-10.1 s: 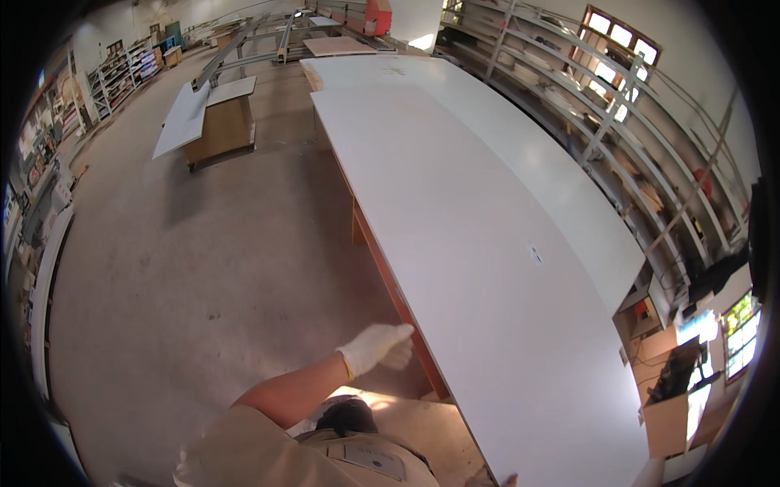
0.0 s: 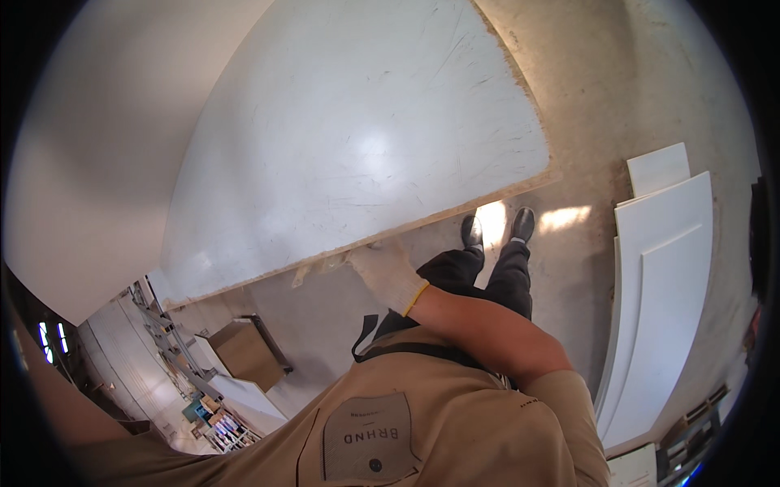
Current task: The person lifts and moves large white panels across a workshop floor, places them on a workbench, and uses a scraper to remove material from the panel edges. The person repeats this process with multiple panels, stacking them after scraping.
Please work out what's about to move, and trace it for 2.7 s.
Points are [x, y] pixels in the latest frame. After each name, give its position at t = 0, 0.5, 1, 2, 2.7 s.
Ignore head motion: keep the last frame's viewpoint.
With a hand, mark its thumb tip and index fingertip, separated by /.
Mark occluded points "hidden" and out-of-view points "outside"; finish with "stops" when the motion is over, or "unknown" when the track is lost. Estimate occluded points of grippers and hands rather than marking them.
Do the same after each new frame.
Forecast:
large white panel with label and two notches: hidden hidden hidden [292, 229] [319, 234]
right hand: [347, 245]/[344, 236] [459, 270]/[452, 264] unknown

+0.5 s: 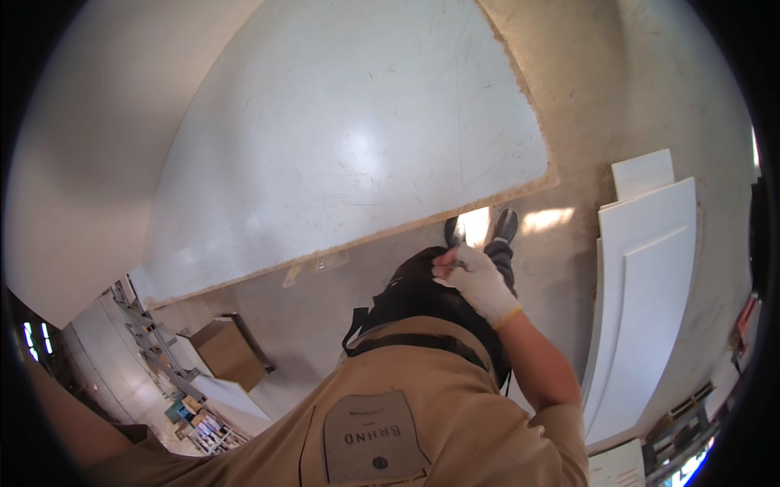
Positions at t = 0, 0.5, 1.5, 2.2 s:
large white panel with label and two notches: hidden hidden [281, 228] [307, 234]

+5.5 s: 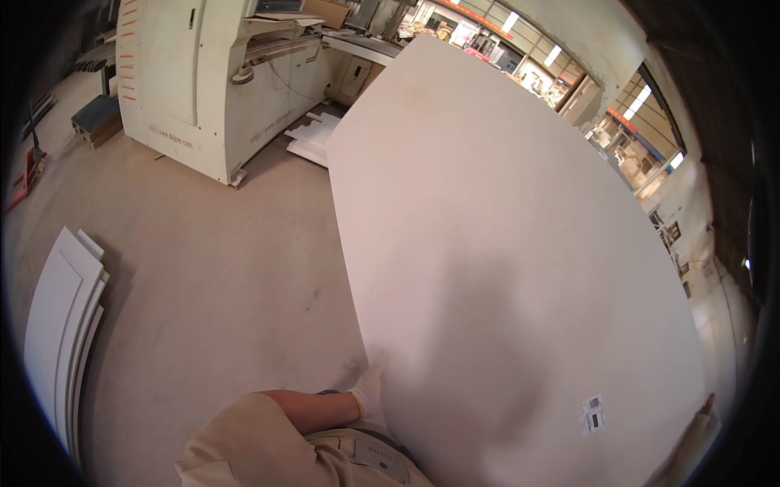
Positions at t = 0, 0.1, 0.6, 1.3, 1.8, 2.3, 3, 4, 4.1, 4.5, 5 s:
large white panel with label and two notches: [524, 353] [528, 320] [522, 214] [482, 150] [467, 133] [453, 123] [444, 114] [457, 107] [464, 110] [460, 117] [472, 110]
left hand: [382, 351]/[411, 362] [395, 324]/[421, 335] [434, 240]/[452, 251] [416, 175]/[424, 182] [418, 155]/[424, 163] [409, 151]/[415, 157] [409, 135]/[410, 142] [423, 104]/[417, 112] [428, 99]/[420, 110] [429, 101]/[425, 109] [427, 95]/[422, 98]
right hand: [708, 380]/[699, 389] [707, 352]/[698, 364] [641, 224]/[641, 235] [554, 141]/[556, 151] [526, 124]/[528, 133] [504, 109]/[505, 116] [491, 100]/[492, 106] [471, 101]/[472, 99] [476, 100]/[478, 99] [497, 122]/[497, 119] [545, 178]/[544, 180]

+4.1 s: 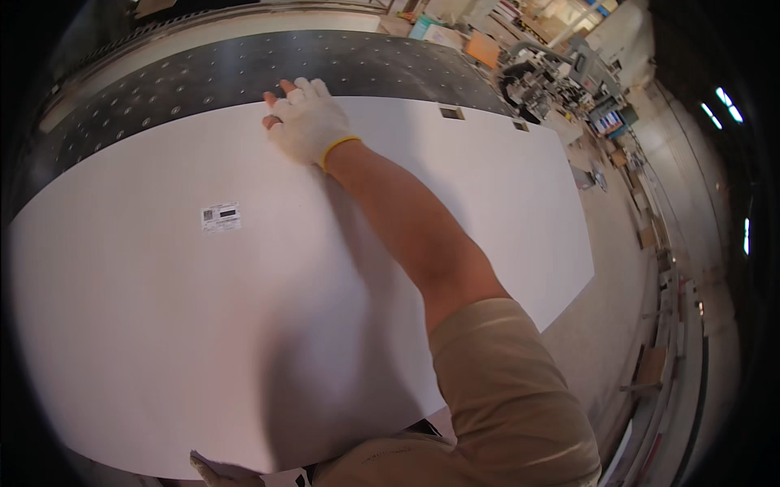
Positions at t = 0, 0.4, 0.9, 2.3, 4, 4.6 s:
large white panel with label and two notches: [256, 274] [264, 277] [288, 285] [268, 101] hidden hidden
left hand: [189, 460]/[194, 434] [202, 474]/[203, 442] [173, 454]/[165, 431] [70, 224]/[85, 226] [544, 372]/[539, 373] [566, 377]/[564, 375]
right hand: [273, 120]/[278, 99] [398, 197]/[391, 173] [559, 293]/[551, 279] [403, 317]/[407, 300] [493, 471]/[491, 470] [564, 449]/[561, 449]

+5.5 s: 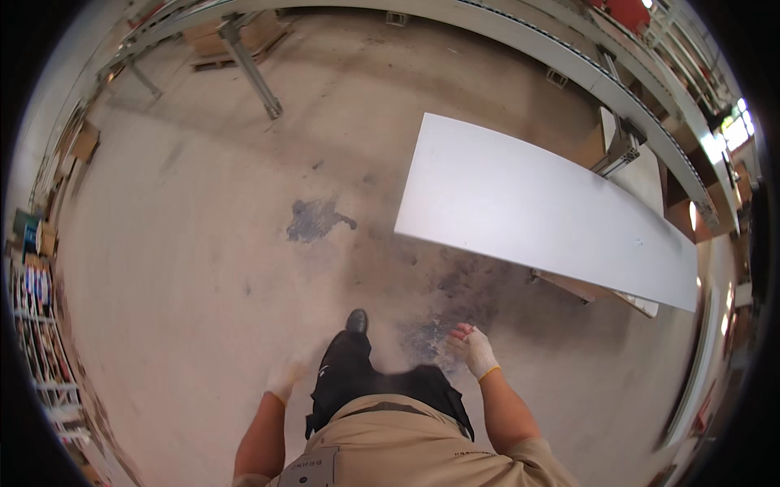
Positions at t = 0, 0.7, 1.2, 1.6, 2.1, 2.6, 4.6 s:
long narrow white panel: [573, 219] [540, 226] [528, 274] [531, 271] [550, 223] [544, 227] [575, 270]
thin white edge banding strip: hidden hidden [446, 142] [441, 135] [434, 125] [444, 129] [524, 142]
left hand: [294, 358]/[301, 358] [436, 133]/[425, 140] [435, 132]/[425, 132] [468, 110]/[462, 109] [455, 135]/[439, 144] [469, 151]/[456, 160] [529, 156]/[533, 170]
right hand: [466, 328]/[459, 325] [460, 279]/[449, 276] [455, 301]/[439, 302] [443, 306]/[428, 313] [415, 274]/[400, 274] [450, 289]/[440, 295] [597, 213]/[595, 201]

